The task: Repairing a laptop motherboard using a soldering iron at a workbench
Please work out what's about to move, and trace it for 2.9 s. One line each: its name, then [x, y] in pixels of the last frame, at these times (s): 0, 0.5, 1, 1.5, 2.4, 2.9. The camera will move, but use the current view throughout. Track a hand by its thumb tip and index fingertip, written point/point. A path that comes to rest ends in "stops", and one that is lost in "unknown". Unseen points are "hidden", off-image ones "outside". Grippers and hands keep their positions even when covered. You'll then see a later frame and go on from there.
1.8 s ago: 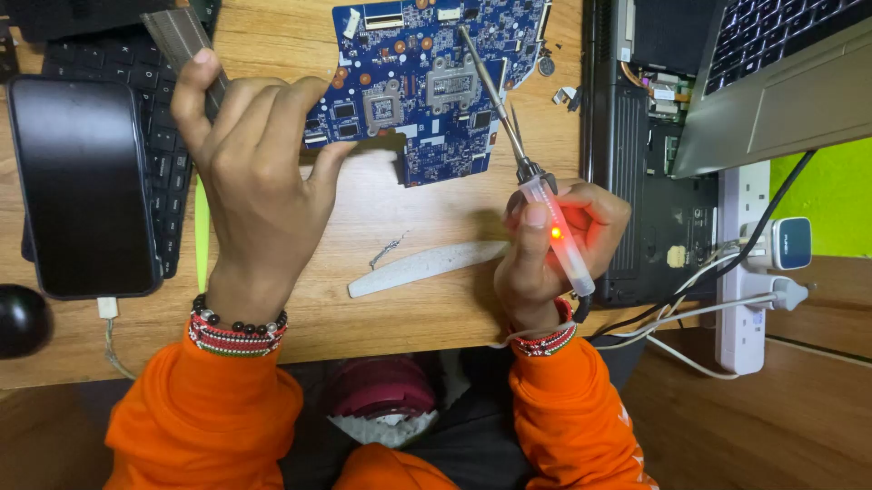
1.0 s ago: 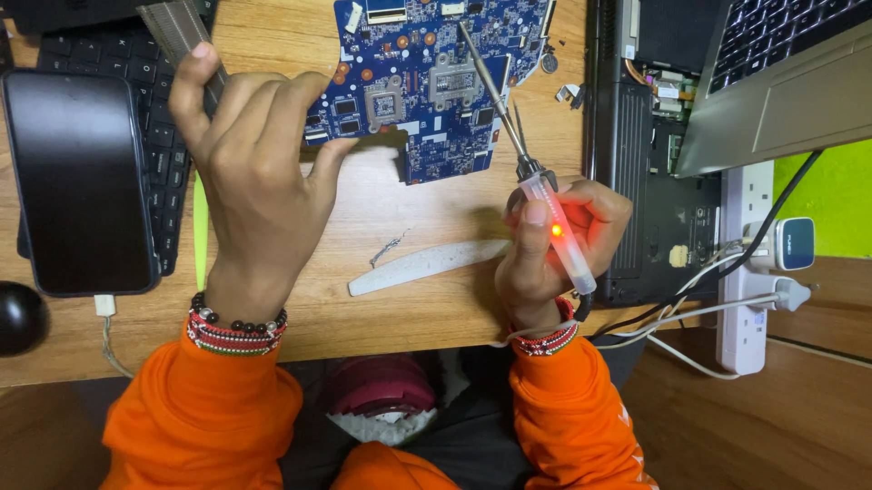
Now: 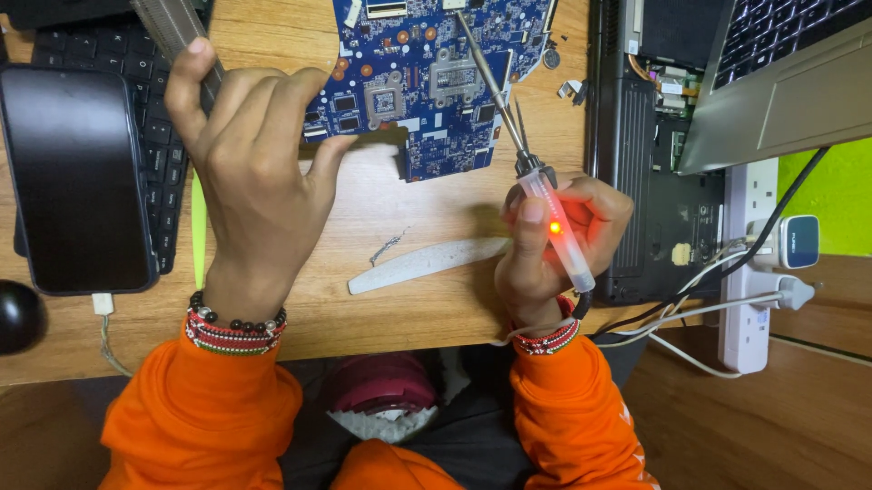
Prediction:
soldering iron with translucent handle and red light: [534, 181] [527, 181] [519, 180] [513, 184] [549, 164] [583, 196]
left hand: [360, 123]/[322, 82] [360, 120]/[321, 79] [361, 123]/[321, 80] [361, 123]/[322, 79] [357, 122]/[324, 76] [369, 146]/[325, 83]
right hand: [537, 201]/[560, 197] [520, 207]/[548, 203] [512, 207]/[534, 203] [504, 210]/[528, 205] [529, 196]/[563, 188] [558, 215]/[596, 209]

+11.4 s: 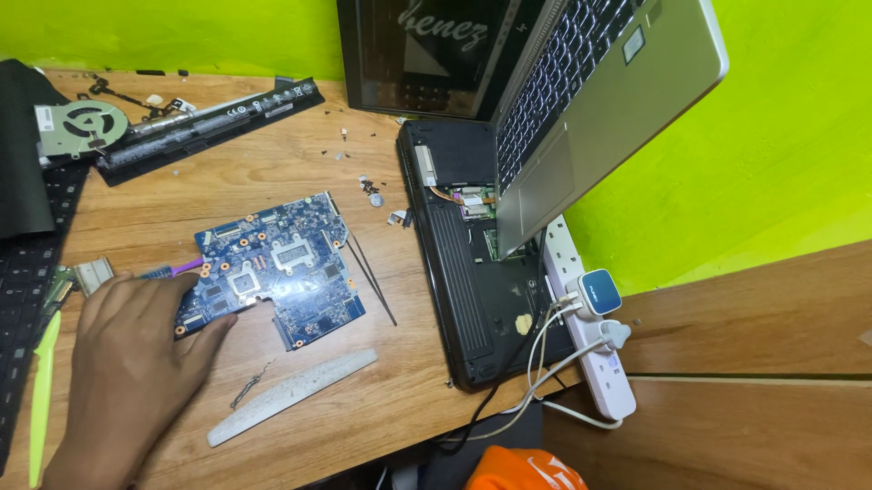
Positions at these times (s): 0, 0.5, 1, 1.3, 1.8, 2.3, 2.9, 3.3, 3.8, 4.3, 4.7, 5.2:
blue laptop motherboard with heatsink: [272, 272] [273, 268] [267, 265] [248, 264] [245, 263] [253, 256] stops
soldering iron with translucent handle and red light: hidden hidden hidden [285, 330] [376, 264] [372, 277] [365, 274] stops
left hand: [235, 318]/[196, 274] [238, 312]/[200, 272] [225, 314]/[184, 271] [214, 311]/[167, 273] [208, 308]/[162, 276] [205, 299]/[167, 273] stops

